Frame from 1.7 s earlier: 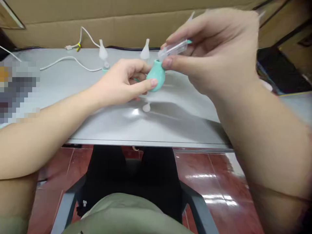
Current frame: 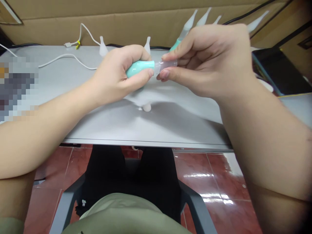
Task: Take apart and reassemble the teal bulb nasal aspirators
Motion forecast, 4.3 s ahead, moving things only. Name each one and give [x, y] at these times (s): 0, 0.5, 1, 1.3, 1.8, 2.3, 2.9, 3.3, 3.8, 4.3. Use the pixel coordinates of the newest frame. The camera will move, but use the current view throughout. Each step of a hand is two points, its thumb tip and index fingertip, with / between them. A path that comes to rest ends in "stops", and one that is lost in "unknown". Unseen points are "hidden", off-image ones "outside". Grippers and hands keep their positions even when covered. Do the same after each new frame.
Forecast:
teal rubber bulb: [140, 68] [140, 69] [141, 74] [141, 68] [135, 67] [138, 67] [139, 69] [137, 70] [134, 69] [133, 69]
clear plastic chamber tube: [166, 66] [166, 67] [163, 71] [166, 66] [160, 66] [162, 65] [161, 66] [159, 68] [155, 69] [155, 67]
white silicone nozzle tip: [147, 106] [147, 106] [147, 106] [147, 106] [148, 105] [177, 59] [170, 63] [168, 65] stops
left hand: [145, 75]/[144, 76] [144, 75]/[143, 76] [149, 84]/[145, 78] [157, 73]/[151, 75] [173, 75]/[163, 72] [153, 74]/[147, 74] [165, 79]/[147, 72] [160, 74]/[147, 71] [159, 75]/[147, 70] [165, 81]/[147, 72]
right hand: [153, 78]/[168, 68] [153, 80]/[167, 69] [150, 82]/[163, 75] [151, 83]/[163, 65] [151, 109]/[147, 110] [168, 65]/[172, 56] [162, 77]/[171, 63] [159, 82]/[170, 67] [159, 87]/[171, 71] [161, 84]/[172, 66]

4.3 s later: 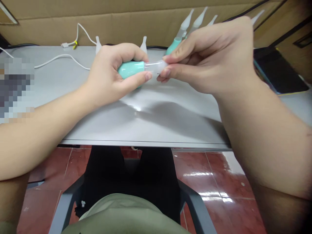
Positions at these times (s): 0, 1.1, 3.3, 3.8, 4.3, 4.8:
teal rubber bulb: [131, 69] [127, 68] [160, 76] stops
clear plastic chamber tube: [153, 67] [148, 66] [168, 61] stops
white silicone nozzle tip: [163, 66] [161, 63] [174, 50] stops
clear plastic chamber tube: hidden hidden [105, 55] [105, 55] [105, 55] [109, 60]
left hand: [161, 81]/[143, 72] [170, 75]/[147, 65] unknown
right hand: [156, 84]/[168, 66] [160, 70]/[164, 63] unknown

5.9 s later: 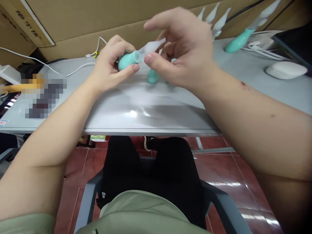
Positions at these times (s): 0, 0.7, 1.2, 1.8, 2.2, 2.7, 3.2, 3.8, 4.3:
teal rubber bulb: [128, 61] [123, 60] [125, 62] [124, 67] [126, 70] [125, 75] [125, 78] [123, 65] hidden
clear plastic chamber tube: [141, 53] [142, 56] [144, 60] [143, 67] [143, 71] [141, 77] [141, 80] [141, 73] [139, 75]
white silicone nozzle tip: [154, 46] [156, 55] [157, 59] [156, 62] [156, 67] [155, 72] [154, 75] [156, 68] [151, 65]
left hand: [140, 66]/[132, 63] [142, 70]/[137, 59] [142, 71]/[138, 64] [141, 80]/[137, 70] [139, 84]/[138, 73] [138, 94]/[135, 81] [137, 94]/[132, 84] [134, 73]/[129, 65] unknown
right hand: [146, 52]/[143, 30] [143, 63]/[145, 57] [141, 69]/[145, 62] [139, 75]/[143, 67] [143, 78]/[143, 73] [143, 84]/[147, 81] [143, 86]/[146, 84] [145, 80]/[147, 68] [143, 74]/[141, 70]

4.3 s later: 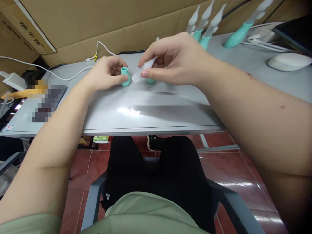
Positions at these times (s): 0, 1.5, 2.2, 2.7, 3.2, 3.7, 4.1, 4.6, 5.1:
clear plastic chamber tube: [137, 76] [129, 71] [123, 65] [127, 68] [129, 68] [132, 70] [132, 72] [131, 70] [132, 73]
white silicone nozzle tip: [148, 65] [138, 67] [135, 79] [132, 103] stops
right hand: [140, 75]/[139, 71] [136, 71]/[141, 69] [132, 84]/[138, 82] [133, 99]/[131, 95] [125, 75]/[139, 71] [131, 68]/[140, 68] [132, 70]/[139, 70] [131, 69]/[139, 68] [132, 73]/[141, 71]

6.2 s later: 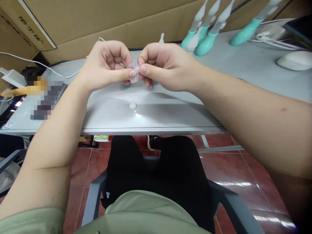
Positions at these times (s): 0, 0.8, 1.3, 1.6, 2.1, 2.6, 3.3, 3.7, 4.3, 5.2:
clear plastic chamber tube: [134, 74] [128, 74] [126, 84] [127, 89] [130, 91] stops
white silicone nozzle tip: [133, 105] [133, 105] [133, 105] [133, 105] [133, 105] [134, 103] [140, 63] [139, 57] stops
left hand: [142, 79]/[129, 69] [137, 83]/[127, 70] [130, 92]/[129, 84] [131, 96]/[131, 88] [138, 88]/[134, 86] [132, 103]/[130, 104] [148, 74]/[129, 72] [146, 69]/[138, 61] [148, 69]/[139, 59] [153, 66]/[141, 59]
right hand: [131, 76]/[142, 72] [134, 72]/[147, 65] [144, 93]/[139, 94] [142, 92]/[136, 96] [144, 85]/[140, 89] [145, 84]/[141, 89] [136, 74]/[143, 56] [138, 66]/[141, 54] [137, 66]/[144, 59] [134, 64]/[146, 63]

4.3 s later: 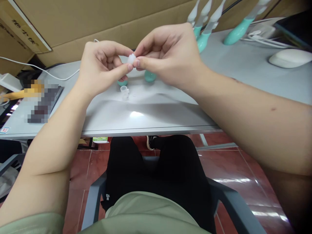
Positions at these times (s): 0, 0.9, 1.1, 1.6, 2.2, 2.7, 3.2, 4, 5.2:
white silicone nozzle tip: [132, 60] [132, 58] [132, 58] [132, 59] [130, 57] [124, 96] [120, 102] [123, 103] [123, 103]
teal nasal aspirator with white tip: [150, 75] [150, 75] [150, 75] [150, 75] [150, 75] [150, 75] [150, 75] [150, 75] [149, 43]
left hand: [142, 70]/[133, 61] [146, 68]/[135, 60] [144, 70]/[133, 60] [139, 65]/[135, 61] [136, 65]/[132, 58] [123, 97]/[120, 97] [117, 104]/[119, 103] [125, 71]/[114, 76] [146, 61]/[142, 37]
right hand: [131, 67]/[137, 60] [128, 66]/[140, 64] [128, 67]/[143, 62] [125, 66]/[145, 60] [128, 63]/[137, 55] [140, 97]/[137, 99] [140, 100]/[135, 103] [153, 48]/[148, 17] [141, 45]/[148, 42]

